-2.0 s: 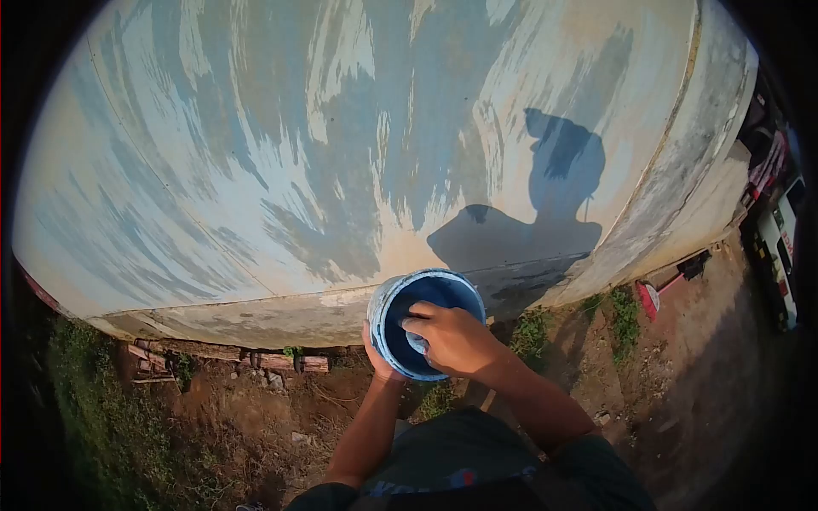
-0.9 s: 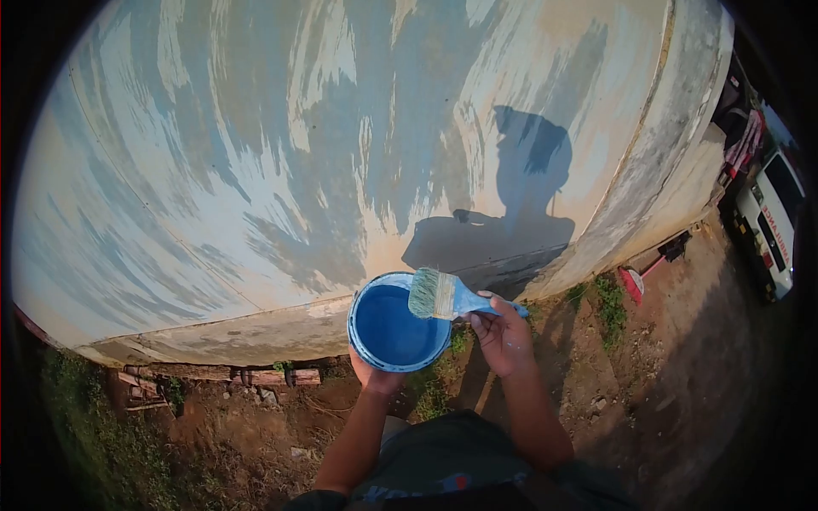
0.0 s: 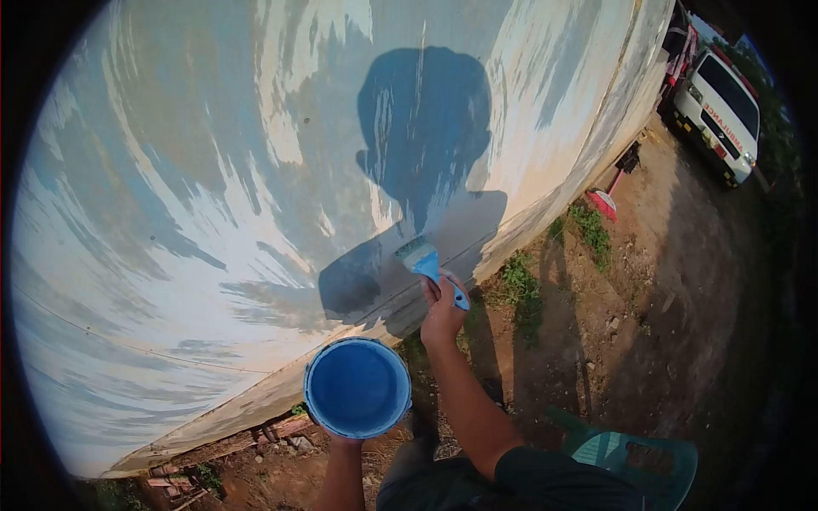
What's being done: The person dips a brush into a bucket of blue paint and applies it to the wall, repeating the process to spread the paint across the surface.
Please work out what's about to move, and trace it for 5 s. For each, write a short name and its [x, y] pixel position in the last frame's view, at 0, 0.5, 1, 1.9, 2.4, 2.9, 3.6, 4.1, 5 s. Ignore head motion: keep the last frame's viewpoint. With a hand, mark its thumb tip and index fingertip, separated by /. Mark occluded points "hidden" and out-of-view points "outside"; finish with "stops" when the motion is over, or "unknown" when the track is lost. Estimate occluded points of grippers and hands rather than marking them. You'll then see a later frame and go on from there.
blue-handled paintbrush: [431, 268] [422, 280] [428, 255] [401, 262] [422, 300] [407, 303] [400, 297] [433, 303] [466, 259]
right hand: [447, 277]/[442, 272] [427, 284]/[426, 280] [438, 258]/[436, 252] [418, 280]/[412, 272] [425, 303]/[424, 300] [405, 304]/[404, 301] [403, 298]/[401, 296] [436, 306]/[435, 302] [472, 268]/[471, 264]

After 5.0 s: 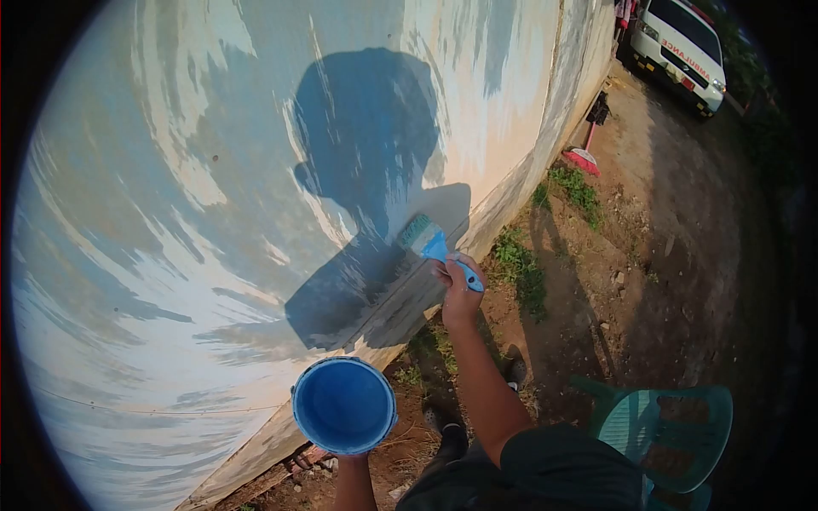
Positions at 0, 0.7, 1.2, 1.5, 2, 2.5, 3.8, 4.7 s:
blue paint bucket: hidden [343, 384] [344, 395] [344, 403] [350, 382] [347, 398] [356, 378] [462, 297]
blue-handled paintbrush: [440, 252] [413, 229] [416, 279] [367, 272] [306, 482] [310, 447] [387, 411] [527, 270]
right hand: [449, 259]/[447, 255] [437, 237]/[434, 228] [423, 276]/[424, 272] [408, 282]/[403, 262] [334, 494]/[304, 484] [319, 453]/[296, 437] [407, 409]/[406, 395] [550, 257]/[546, 252]

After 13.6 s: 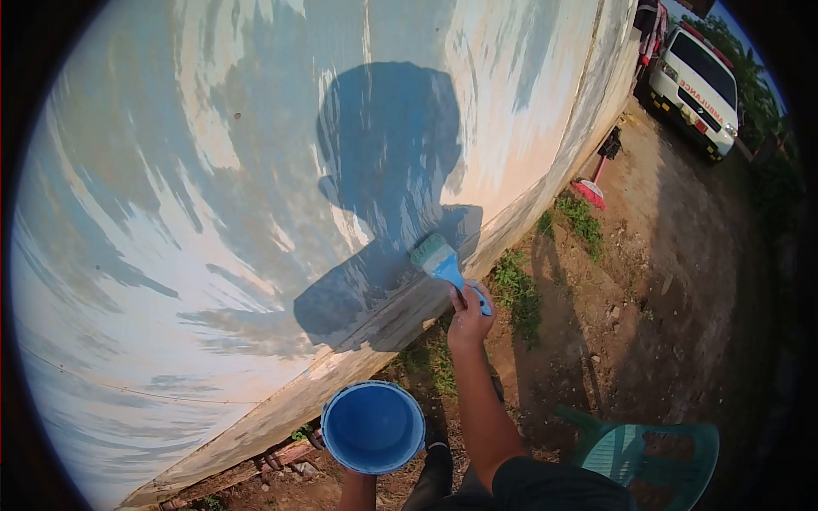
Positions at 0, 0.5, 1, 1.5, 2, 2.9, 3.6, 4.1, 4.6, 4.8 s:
blue paint bucket: hidden hidden [386, 410] [383, 394] [414, 408] [421, 465] [424, 397] [440, 387] [465, 345] [478, 322]
blue-handled paintbrush: [450, 272] [437, 256] [450, 286] [413, 196] [400, 252] [354, 283] [505, 409] [510, 386] [582, 314] [594, 295]
right hand: [467, 284]/[463, 280] [458, 268]/[455, 265] [459, 288]/[458, 287] [456, 204]/[448, 199] [425, 269]/[413, 263] [389, 306]/[377, 301] [525, 398]/[506, 392] [533, 378]/[510, 371] [603, 301]/[595, 292] [616, 291]/[610, 278]

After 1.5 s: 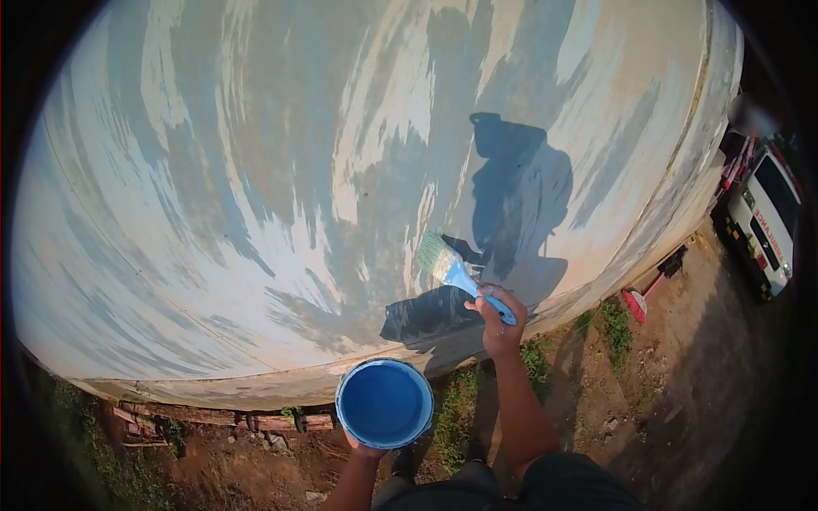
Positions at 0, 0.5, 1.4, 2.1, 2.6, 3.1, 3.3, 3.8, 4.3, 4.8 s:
blue paint bucket: [383, 404] [401, 421] [385, 464] [412, 415] [426, 414] [456, 393] [473, 382] [532, 352] [592, 309] [602, 286]
blue-handled paintbrush: [463, 280] [441, 311] [400, 320] [452, 431] [463, 421] [525, 399] [540, 391] [611, 341] [642, 285] [673, 190]
left hand: [345, 398]/[369, 381] [374, 448]/[375, 414] [357, 472]/[365, 442] [352, 447]/[369, 408] [365, 445]/[383, 406] [403, 415]/[426, 384] [422, 399]/[446, 373] [484, 361]/[510, 341] [563, 315]/[579, 299] [577, 297]/[594, 281]
right hand: [489, 297]/[485, 291] [454, 330]/[446, 322] [417, 345]/[410, 339] [467, 430]/[457, 421] [479, 423]/[467, 413] [545, 398]/[538, 389] [559, 396]/[555, 385] [621, 351]/[621, 339] [661, 279]/[657, 275] [675, 198]/[674, 197]

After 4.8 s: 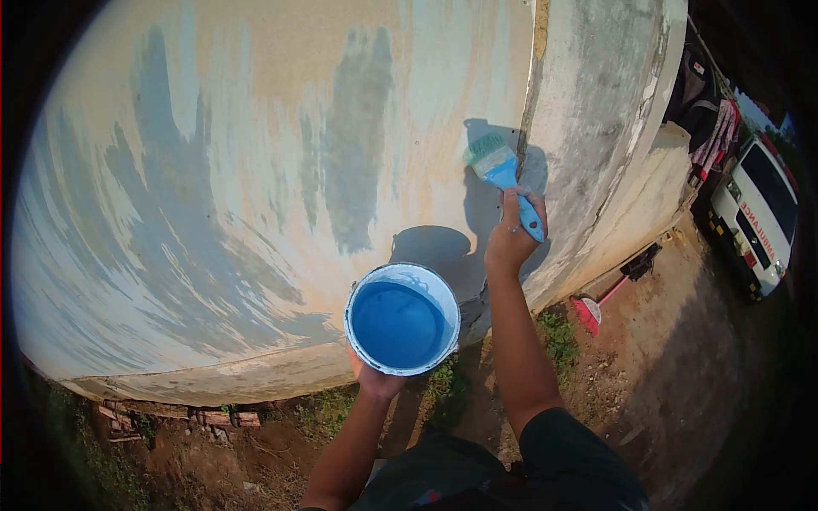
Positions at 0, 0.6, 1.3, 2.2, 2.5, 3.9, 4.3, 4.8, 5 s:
blue paint bucket: [401, 319] [378, 323] [375, 327] [357, 340] [351, 340] [368, 324] [392, 324] [393, 322] [396, 314]
blue-handled paintbrush: [507, 183] [496, 186] [490, 190] [447, 195] [469, 268] [404, 300] [426, 320] [453, 302] [452, 306]
left hand: [357, 331]/[388, 312] [337, 337]/[365, 316] [338, 344]/[367, 325] [317, 354]/[346, 333] [309, 353]/[334, 331] [302, 344]/[333, 312] [336, 341]/[364, 317] [341, 336]/[371, 314] [347, 327]/[379, 305]
right hand: [510, 194]/[512, 193] [503, 186]/[502, 187] [498, 197]/[494, 200] [461, 210]/[459, 206] [475, 268]/[473, 266] [410, 304]/[409, 294] [441, 322]/[438, 313] [461, 309]/[463, 298] [461, 311]/[461, 299]

